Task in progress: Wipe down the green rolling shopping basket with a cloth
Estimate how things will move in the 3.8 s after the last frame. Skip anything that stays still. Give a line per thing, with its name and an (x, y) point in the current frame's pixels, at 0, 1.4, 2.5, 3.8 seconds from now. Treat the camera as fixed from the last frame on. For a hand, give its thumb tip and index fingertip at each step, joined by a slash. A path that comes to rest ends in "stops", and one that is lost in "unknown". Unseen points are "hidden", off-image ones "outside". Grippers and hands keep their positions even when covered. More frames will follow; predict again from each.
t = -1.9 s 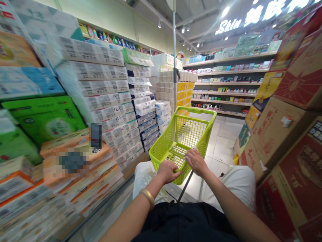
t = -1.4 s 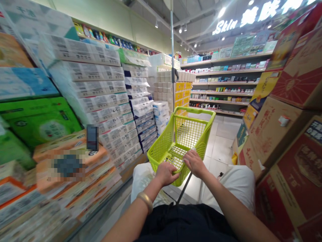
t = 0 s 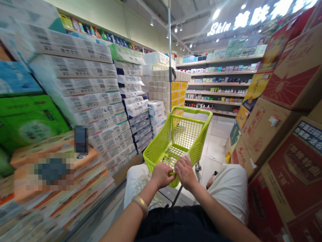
small white cloth: (185, 158) (190, 149) (190, 150) (186, 149)
left hand: (175, 175)/(170, 177) (175, 174)/(170, 177) (174, 173)/(169, 176) (163, 170)/(164, 165)
right hand: (177, 166)/(174, 167) (183, 154)/(181, 156) (184, 153)/(182, 155) (179, 151)/(178, 153)

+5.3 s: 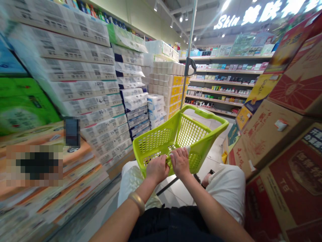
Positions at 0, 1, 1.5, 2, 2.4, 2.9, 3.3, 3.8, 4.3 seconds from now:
small white cloth: (181, 151) (182, 152) (189, 149) (192, 148) (186, 151) (182, 154) (187, 152) (195, 148) (191, 150)
right hand: (172, 155)/(170, 154) (172, 155)/(170, 155) (178, 152)/(176, 152) (182, 152)/(180, 151) (177, 156)/(175, 154) (172, 158)/(170, 157) (176, 154)/(174, 156) (184, 151)/(182, 151) (180, 153)/(179, 152)

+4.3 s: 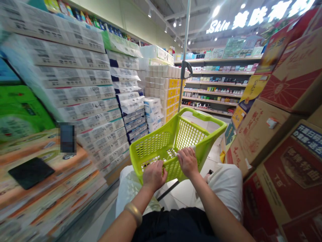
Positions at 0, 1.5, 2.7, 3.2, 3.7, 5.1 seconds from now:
small white cloth: (188, 151) (179, 155) (179, 155) (180, 155) (182, 154) (184, 152)
right hand: (178, 155)/(176, 154) (166, 161)/(164, 161) (169, 160)/(168, 159) (167, 161)/(165, 160) (170, 158)/(169, 159) (175, 156)/(174, 156)

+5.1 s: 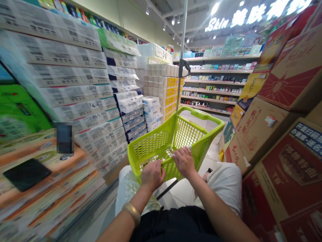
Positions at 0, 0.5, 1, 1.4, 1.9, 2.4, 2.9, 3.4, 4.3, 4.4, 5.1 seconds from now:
small white cloth: (183, 151) (179, 154) (179, 154) (201, 140) (219, 136) (194, 151) (219, 141) (205, 148) (195, 153) (194, 152) (202, 150)
left hand: (161, 169)/(162, 165) (162, 169)/(162, 165) (162, 168)/(162, 165) (158, 166)/(158, 163) (151, 165)/(151, 161) (152, 163)/(152, 160) (151, 164)/(151, 161) (167, 164)/(167, 154) (173, 170)/(176, 154) stops
right hand: (174, 156)/(173, 155) (168, 160)/(167, 158) (168, 160)/(166, 159) (190, 145)/(189, 144) (210, 139)/(208, 138) (180, 154)/(179, 152) (207, 143)/(205, 142) (188, 152)/(186, 150) (178, 157)/(177, 152) (179, 156)/(178, 152) (186, 151)/(185, 150)

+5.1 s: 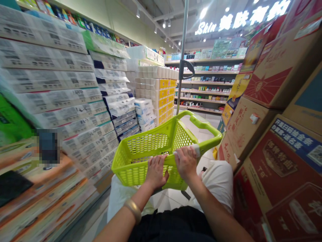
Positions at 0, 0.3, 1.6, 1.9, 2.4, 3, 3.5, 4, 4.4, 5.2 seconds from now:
small white cloth: (193, 150) (194, 148) (187, 151) (216, 137) (214, 141) (182, 154) (215, 138) (183, 155) (196, 148) (182, 155)
right hand: (177, 153)/(176, 151) (180, 152)/(180, 150) (174, 155)/(173, 154) (206, 140)/(205, 139) (201, 143)/(199, 143) (168, 158)/(167, 157) (210, 139)/(208, 139) (168, 159)/(166, 157) (190, 149)/(189, 148) (167, 158)/(165, 157)

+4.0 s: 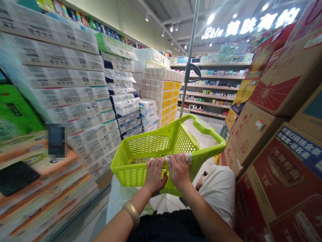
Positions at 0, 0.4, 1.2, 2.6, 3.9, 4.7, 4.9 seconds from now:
small white cloth: (185, 157) (198, 151) (185, 157) (186, 156) (185, 157) (218, 143) (198, 154)
right hand: (170, 160)/(169, 158) (193, 151)/(192, 150) (169, 159)/(168, 158) (173, 160)/(172, 157) (169, 159)/(168, 160) (205, 145)/(203, 147) (181, 155)/(180, 156)

